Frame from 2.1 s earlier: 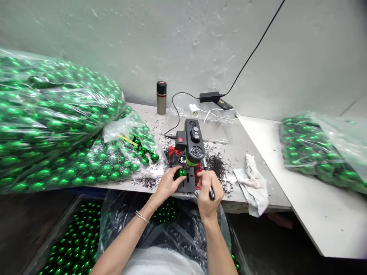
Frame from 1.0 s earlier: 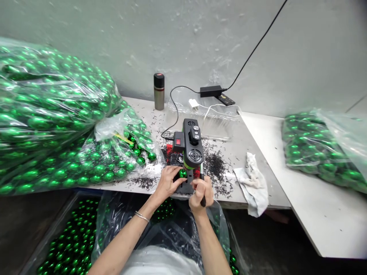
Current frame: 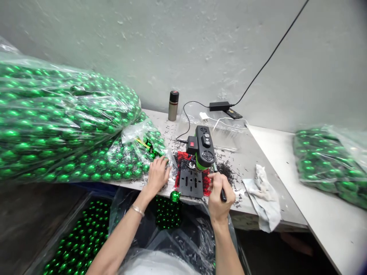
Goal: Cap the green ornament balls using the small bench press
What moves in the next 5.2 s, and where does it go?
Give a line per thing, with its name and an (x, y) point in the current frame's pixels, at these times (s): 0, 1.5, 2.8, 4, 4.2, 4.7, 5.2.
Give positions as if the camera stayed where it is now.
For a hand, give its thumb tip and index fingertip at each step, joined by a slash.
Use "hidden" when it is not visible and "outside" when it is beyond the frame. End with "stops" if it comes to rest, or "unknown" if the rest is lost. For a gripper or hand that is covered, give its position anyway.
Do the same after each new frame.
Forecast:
press lever with black grip: (222, 195) (226, 192) (220, 199) (221, 197) (221, 197) (220, 198) (218, 201)
green ornament ball: hidden hidden hidden (177, 169) (187, 175) (192, 180) (192, 178)
left hand: (170, 168)/(171, 164) (193, 182)/(192, 174) (194, 182)/(193, 175) (178, 168)/(178, 166) (189, 178)/(188, 172) (194, 183)/(194, 176) (195, 181)/(193, 176)
right hand: (217, 177)/(208, 180) (220, 174)/(209, 178) (215, 181)/(206, 181) (216, 179)/(206, 181) (216, 179)/(206, 182) (215, 181)/(206, 183) (213, 184)/(204, 183)

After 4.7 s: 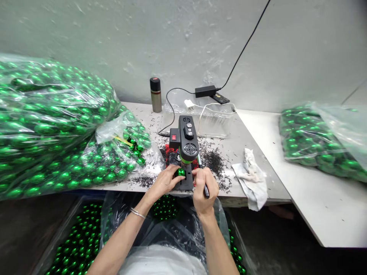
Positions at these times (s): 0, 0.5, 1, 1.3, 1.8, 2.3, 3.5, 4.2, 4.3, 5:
press lever with black grip: (206, 191) (204, 194) (200, 194) (199, 193) (214, 183) (208, 188) (206, 191) (205, 194) (203, 195) (199, 193)
left hand: (183, 175)/(183, 168) (184, 174)/(182, 168) (184, 174)/(182, 168) (184, 174)/(182, 168) (182, 183)/(180, 172) (145, 163)/(145, 158) (183, 174)/(181, 166) stops
right hand: (200, 173)/(191, 176) (199, 177)/(190, 177) (195, 180)/(189, 178) (195, 180)/(188, 178) (203, 163)/(196, 170) (202, 169)/(193, 173) (200, 173)/(191, 176) (199, 177)/(191, 177) (198, 179)/(191, 178) (196, 181)/(189, 181)

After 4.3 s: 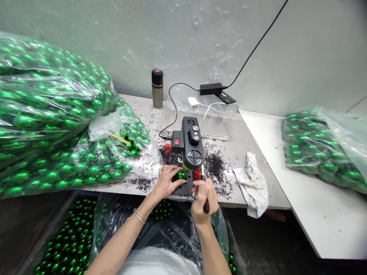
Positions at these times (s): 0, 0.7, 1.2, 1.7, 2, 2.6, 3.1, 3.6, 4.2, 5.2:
press lever with black grip: (206, 205) (201, 202) (213, 203) (210, 202) (212, 203) (210, 204) (205, 205) (202, 203) (213, 202) (211, 203)
green ornament ball: (182, 175) (183, 173) (165, 193) hidden hidden hidden hidden hidden hidden hidden
green ornament ball: hidden hidden hidden (144, 144) (151, 159) (179, 174) (181, 175) (182, 174) (169, 190) hidden
green ornament ball: hidden hidden hidden hidden hidden (149, 168) (149, 168) (149, 168) (149, 168) (179, 172)
left hand: (184, 178)/(183, 170) (185, 178)/(183, 170) (166, 189)/(164, 174) (146, 147)/(145, 143) (153, 159)/(153, 153) (182, 177)/(182, 168) (184, 178)/(183, 169) (184, 178)/(183, 170) (169, 189)/(168, 173) (181, 175)/(179, 166)
right hand: (201, 187)/(193, 185) (198, 188)/(190, 187) (207, 181)/(197, 183) (206, 183)/(195, 184) (206, 183)/(195, 184) (204, 184)/(194, 187) (201, 187)/(192, 186) (197, 188)/(190, 185) (209, 180)/(198, 181) (205, 182)/(195, 185)

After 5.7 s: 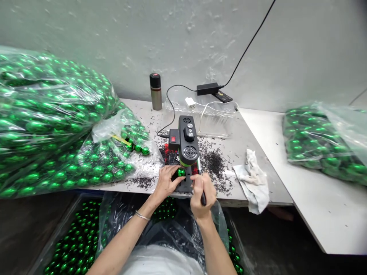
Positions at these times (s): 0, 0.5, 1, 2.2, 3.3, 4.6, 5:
press lever with black grip: (203, 199) (199, 198) (206, 195) (207, 193) (205, 197) (209, 193) (207, 193)
green ornament ball: (146, 151) (146, 151) (146, 151) (157, 167) (181, 171) (172, 195) hidden
green ornament ball: (138, 148) (138, 148) (138, 148) (138, 148) (138, 148) (138, 148) (148, 155)
left hand: (183, 175)/(182, 167) (184, 175)/(182, 168) (184, 175)/(183, 167) (158, 163)/(156, 161) (183, 174)/(181, 168) (174, 194)/(172, 179) (141, 150)/(143, 144)
right hand: (198, 181)/(189, 180) (195, 183)/(189, 180) (202, 176)/(193, 177) (201, 175)/(192, 177) (199, 179)/(190, 180) (203, 173)/(194, 175) (202, 175)/(193, 177)

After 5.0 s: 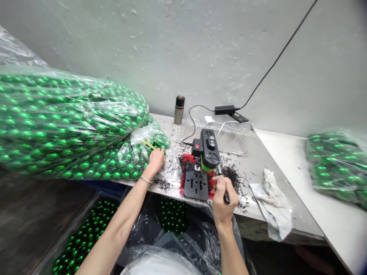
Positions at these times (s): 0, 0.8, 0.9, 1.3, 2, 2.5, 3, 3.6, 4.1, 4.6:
press lever with black grip: (226, 197) (225, 198) (224, 198) (224, 198) (217, 204) (220, 203) (225, 198) (223, 199) stops
green ornament ball: (170, 161) (192, 179) (194, 179) (198, 180) (198, 180) (198, 180) (176, 223) hidden hidden hidden
green ornament ball: hidden hidden hidden hidden hidden hidden hidden (163, 151) (187, 174) (198, 180)
left hand: (163, 156)/(164, 151) (194, 181)/(192, 175) (197, 183)/(195, 176) (200, 183)/(199, 177) (200, 184)/(198, 177) (200, 184)/(198, 177) (172, 173)/(173, 167) (168, 152)/(166, 149) (191, 175)/(188, 171) (199, 183)/(198, 176)
right hand: (221, 180)/(212, 181) (220, 181)/(211, 183) (220, 181)/(211, 183) (220, 182)/(211, 184) (214, 190)/(207, 186) (217, 186)/(209, 185) (220, 182)/(211, 183) (219, 183)/(210, 183) stops

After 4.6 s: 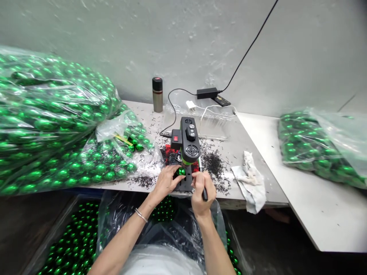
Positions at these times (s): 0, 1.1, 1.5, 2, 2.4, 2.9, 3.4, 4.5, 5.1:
press lever with black grip: (204, 194) (202, 195) (211, 189) (208, 190) (208, 189) (208, 190) (202, 195) (207, 191) (205, 191)
green ornament ball: (182, 172) (182, 172) (169, 195) hidden hidden hidden hidden hidden hidden
green ornament ball: hidden hidden hidden (145, 147) (160, 167) (180, 173) (182, 172) (172, 192) hidden
left hand: (183, 175)/(182, 167) (184, 175)/(183, 167) (165, 181)/(164, 170) (148, 148)/(146, 142) (160, 165)/(162, 162) (181, 175)/(182, 167) (184, 175)/(183, 168) (167, 177)/(166, 167) (157, 151)/(155, 150)
right hand: (200, 178)/(192, 178) (200, 178)/(192, 177) (203, 171)/(195, 165) (202, 173)/(194, 167) (203, 172)/(198, 165) (203, 173)/(198, 166) (198, 179)/(192, 172) (203, 174)/(194, 169) (201, 174)/(193, 169)

